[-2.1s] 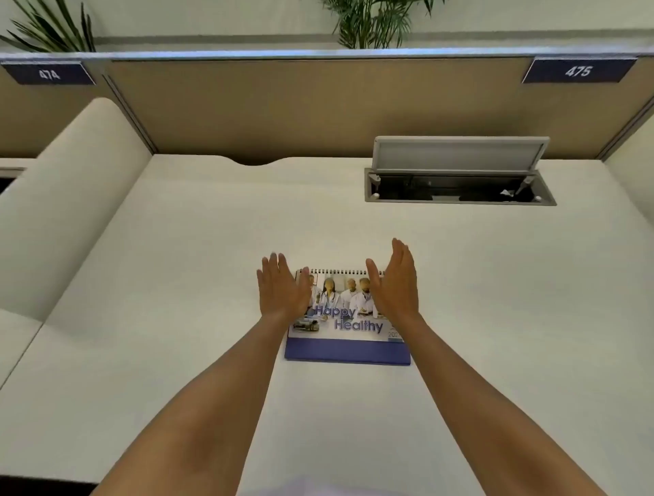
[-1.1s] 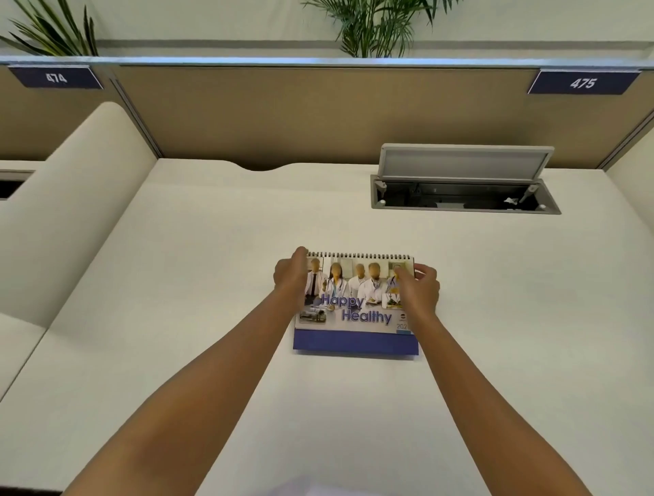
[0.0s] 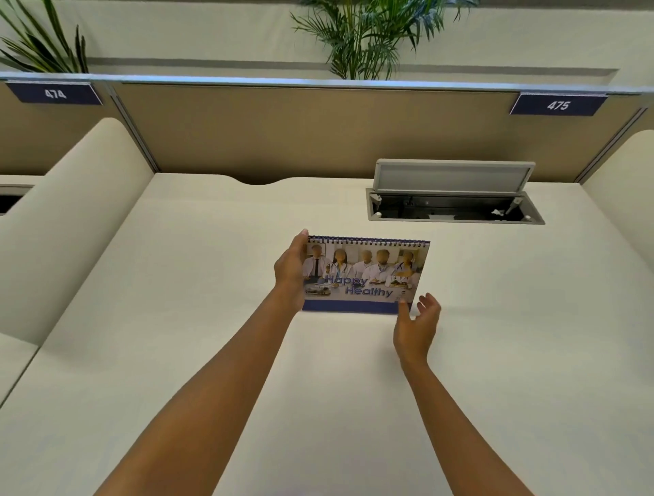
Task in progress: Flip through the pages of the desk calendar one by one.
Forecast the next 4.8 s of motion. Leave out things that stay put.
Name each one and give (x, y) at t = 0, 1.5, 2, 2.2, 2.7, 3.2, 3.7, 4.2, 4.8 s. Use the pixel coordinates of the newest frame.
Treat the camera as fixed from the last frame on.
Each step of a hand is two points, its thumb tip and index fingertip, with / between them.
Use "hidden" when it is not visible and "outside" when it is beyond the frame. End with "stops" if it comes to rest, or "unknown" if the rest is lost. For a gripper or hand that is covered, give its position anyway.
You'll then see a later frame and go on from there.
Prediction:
left hand: (307, 232)/(320, 246) (305, 232)/(314, 247) (304, 231)/(313, 247) (304, 231)/(313, 247) (309, 232)/(311, 240) (291, 228)/(324, 244) (301, 245)/(320, 240) (306, 239)/(312, 243) (307, 236)/(310, 243)
right hand: (399, 302)/(420, 294) (405, 303)/(417, 307) (419, 307)/(418, 308) (418, 310)/(423, 311) (423, 308)/(431, 301) (435, 258)/(422, 259) (446, 214)/(436, 215) (400, 303)/(422, 294) (409, 303)/(417, 303)

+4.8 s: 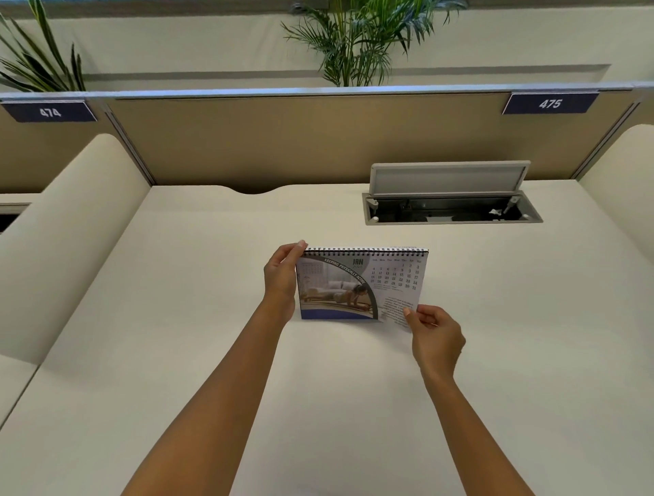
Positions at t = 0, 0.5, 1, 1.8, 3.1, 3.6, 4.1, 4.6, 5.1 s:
left hand: (303, 245)/(306, 252) (305, 244)/(308, 243) (271, 236)/(310, 244) (304, 246)/(298, 237) (306, 244)/(302, 257) (305, 243)/(308, 254) (272, 232)/(309, 244) (306, 244)/(306, 255) (308, 242)/(306, 252)
right hand: (408, 309)/(416, 307) (417, 310)/(420, 312) (440, 258)/(435, 259) (411, 289)/(426, 278) (419, 311)/(423, 311) (413, 297)/(415, 296) (438, 236)/(412, 240) (436, 226)/(415, 228) (397, 301)/(414, 294)

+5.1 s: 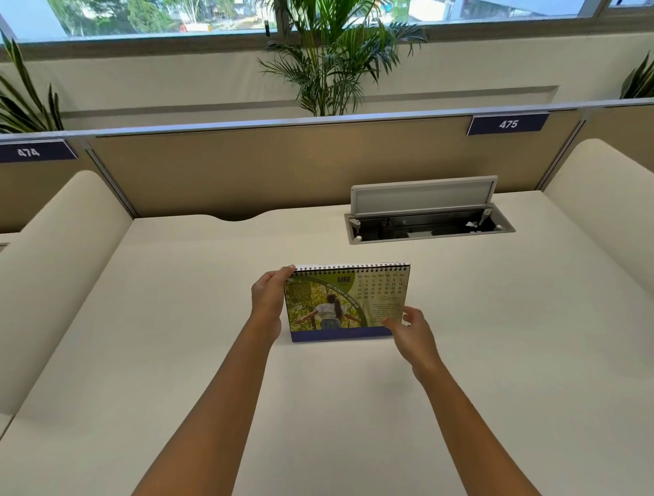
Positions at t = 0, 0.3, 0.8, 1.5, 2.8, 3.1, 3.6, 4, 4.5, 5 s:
left hand: (293, 265)/(293, 275) (292, 263)/(291, 274) (293, 263)/(293, 274) (294, 263)/(291, 271) (281, 256)/(287, 268) (287, 264)/(283, 275) (285, 263)/(289, 265) (284, 262)/(288, 265) (287, 262)/(290, 259) (288, 262)/(294, 265)
right hand: (384, 317)/(401, 308) (386, 324)/(403, 316) (398, 323)/(405, 327) (410, 303)/(401, 315) (432, 241)/(381, 255) (415, 261)/(400, 267) (382, 320)/(391, 302) (397, 314)/(406, 314) (401, 311)/(408, 317) (408, 295)/(401, 302)

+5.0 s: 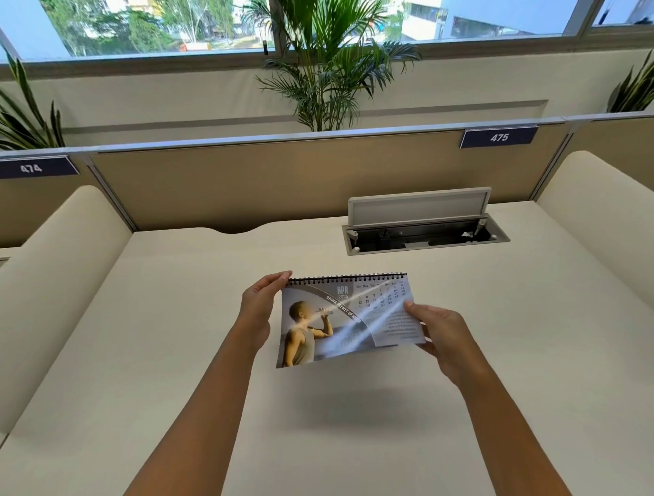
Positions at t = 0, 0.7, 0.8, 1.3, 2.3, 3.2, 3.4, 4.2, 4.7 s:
left hand: (287, 274)/(293, 276) (285, 267)/(293, 273) (288, 274)/(292, 284) (288, 275)/(285, 288) (289, 275)/(284, 288) (267, 272)/(292, 279) (277, 282)/(290, 282) (285, 274)/(289, 288) (287, 273)/(280, 286)
right hand: (406, 305)/(399, 312) (414, 259)/(402, 260) (408, 269)/(401, 269) (384, 327)/(403, 312) (395, 330)/(400, 326) (426, 258)/(394, 259) (416, 259)/(389, 259) (417, 276)/(413, 268) (397, 294)/(404, 286)

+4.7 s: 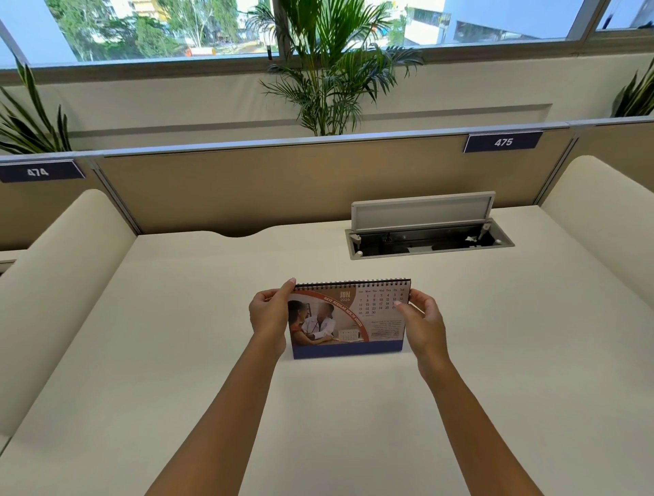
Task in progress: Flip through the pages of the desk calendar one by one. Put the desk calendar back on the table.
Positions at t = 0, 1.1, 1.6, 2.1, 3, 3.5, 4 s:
spiral-bound desk calendar: (347, 318) (347, 319) (333, 324) (286, 322) (170, 317) (149, 317) (149, 318)
left hand: (290, 278)/(283, 290) (289, 278)/(293, 300) (249, 287)/(278, 300) (199, 288)/(223, 290) (63, 303)/(108, 297) (45, 309)/(87, 302) (56, 307)/(84, 300)
right hand: (401, 299)/(408, 291) (387, 310)/(405, 288) (371, 309)/(389, 290) (330, 308)/(346, 291) (201, 324)/(221, 289) (183, 337)/(198, 291) (190, 339)/(202, 297)

